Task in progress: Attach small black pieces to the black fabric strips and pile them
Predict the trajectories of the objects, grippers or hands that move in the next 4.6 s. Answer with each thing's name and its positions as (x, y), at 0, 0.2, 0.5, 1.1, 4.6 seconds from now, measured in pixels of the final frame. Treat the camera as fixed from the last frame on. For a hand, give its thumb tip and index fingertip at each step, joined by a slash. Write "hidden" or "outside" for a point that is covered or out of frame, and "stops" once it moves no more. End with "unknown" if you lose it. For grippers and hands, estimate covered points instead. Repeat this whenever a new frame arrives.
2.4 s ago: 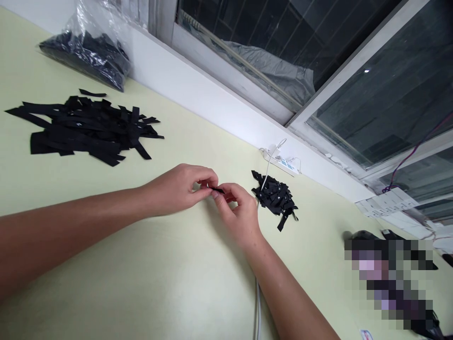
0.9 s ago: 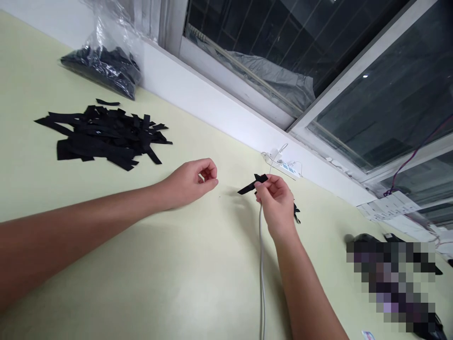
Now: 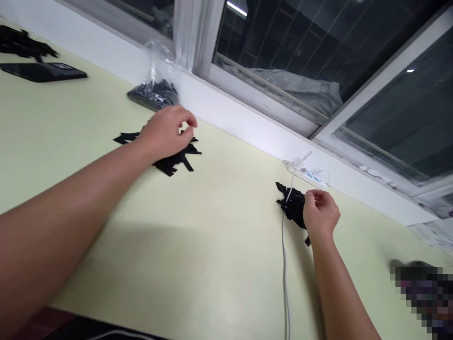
black fabric strip: hidden hidden hidden (260, 175) (258, 196)
left hand: (194, 135)/(196, 134) (179, 148)/(182, 146) (188, 158)/(187, 159) (252, 174)/(249, 176) (251, 193)/(254, 194)
right hand: (307, 194)/(306, 195) (300, 194)/(298, 195) (298, 192)/(297, 193) (277, 191)/(275, 186) (266, 191)/(260, 193)

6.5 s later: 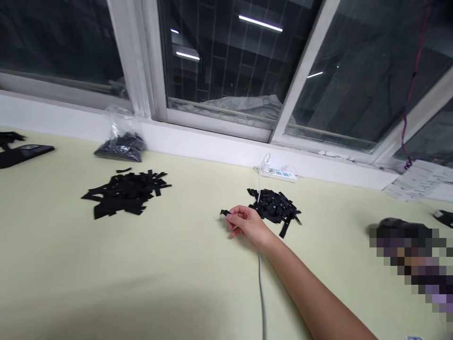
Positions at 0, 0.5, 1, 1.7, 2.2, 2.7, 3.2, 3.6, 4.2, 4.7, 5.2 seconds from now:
black fabric strip: (225, 213) (223, 216) (228, 211) (232, 213) (232, 214) (234, 211) (234, 210) (234, 210) (234, 209) (233, 208) (236, 205)
right hand: (224, 216)/(230, 217) (224, 219)/(229, 220) (228, 215)/(232, 216) (231, 214)/(233, 217) (232, 220)/(227, 222) (230, 221)/(222, 220) (229, 221)/(222, 219) (230, 222)/(222, 219) (231, 222)/(223, 221) (235, 212)/(236, 214) (238, 207)/(240, 208)

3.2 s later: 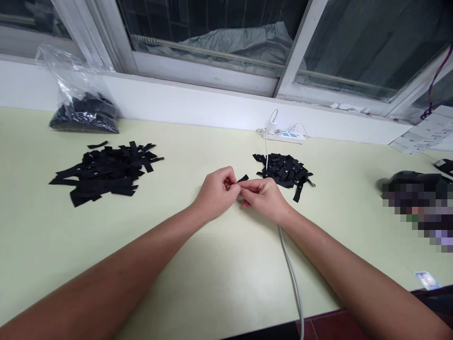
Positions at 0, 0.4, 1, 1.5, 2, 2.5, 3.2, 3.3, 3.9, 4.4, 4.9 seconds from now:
left hand: (232, 189)/(233, 189) (232, 188)/(233, 188) (234, 187)/(234, 188) (234, 179)/(234, 178) (239, 176)/(237, 182) (234, 168)/(233, 172) (241, 179)/(244, 181) (241, 179)/(244, 181) (241, 176)/(241, 180) (241, 179)/(239, 180) (242, 180)/(245, 178)
right hand: (239, 191)/(229, 190) (240, 193)/(229, 190) (240, 193)/(230, 193) (244, 182)/(245, 183) (248, 175)/(249, 176) (249, 173)/(248, 172) (249, 174)/(247, 171) (249, 175)/(247, 171) (249, 174)/(247, 172) (242, 180)/(242, 175) (250, 175)/(250, 171)

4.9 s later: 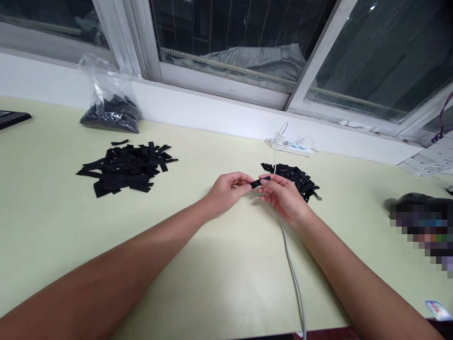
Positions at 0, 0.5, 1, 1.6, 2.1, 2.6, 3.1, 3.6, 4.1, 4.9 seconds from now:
black fabric strip: (258, 183) (260, 183) (257, 183) (244, 172) (241, 171) (231, 163) (235, 164) (248, 175) (236, 165) (233, 166)
left hand: (253, 186)/(255, 185) (259, 188)/(253, 187) (254, 187)/(252, 189) (245, 176)/(242, 176) (241, 174)/(239, 174) (232, 168)/(229, 169) (235, 169)/(231, 170) (250, 176)/(245, 177) (236, 166)/(233, 167) (235, 168)/(231, 167)
right hand: (261, 182)/(260, 179) (255, 184)/(257, 181) (253, 186)/(257, 181) (256, 187)/(253, 175) (243, 200)/(230, 192) (249, 195)/(241, 186) (249, 191)/(245, 190) (253, 186)/(254, 190) (264, 175)/(264, 181) (283, 167)/(285, 172)

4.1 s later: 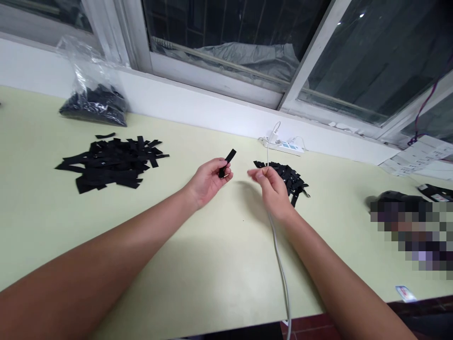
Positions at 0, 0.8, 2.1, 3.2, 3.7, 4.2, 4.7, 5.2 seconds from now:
black fabric strip: (227, 162) (224, 163) (242, 181) (242, 184) (237, 180) (240, 181) (245, 182) (276, 172)
left hand: (227, 163)/(225, 164) (226, 165)/(222, 164) (245, 182)/(242, 183) (247, 188)/(244, 185) (245, 183)/(242, 180) (246, 182)/(242, 184) (249, 187)/(244, 189) (249, 180)/(243, 178)
right hand: (255, 173)/(254, 178) (273, 165)/(275, 170) (247, 184)/(245, 187) (240, 190)/(240, 191) (240, 184)/(241, 186) (244, 181)/(243, 182) (247, 182)/(249, 186) (276, 166)/(284, 166)

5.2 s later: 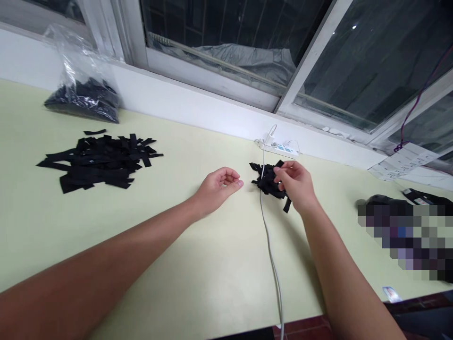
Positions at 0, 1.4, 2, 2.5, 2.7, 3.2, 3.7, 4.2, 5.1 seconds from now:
left hand: (245, 183)/(239, 180) (153, 140)/(145, 148) (162, 157)/(152, 162) (164, 160)/(155, 164) (164, 159)/(156, 164) (164, 159)/(154, 164) (164, 159)/(154, 165) (126, 133)/(126, 137) (144, 153)/(145, 154)
right hand: (272, 169)/(280, 169) (287, 169)/(289, 165) (282, 177)/(284, 166) (274, 179)/(280, 169) (275, 177)/(282, 168) (277, 181)/(279, 175) (273, 180)/(281, 170) (290, 172)/(289, 166) (267, 175)/(263, 170)

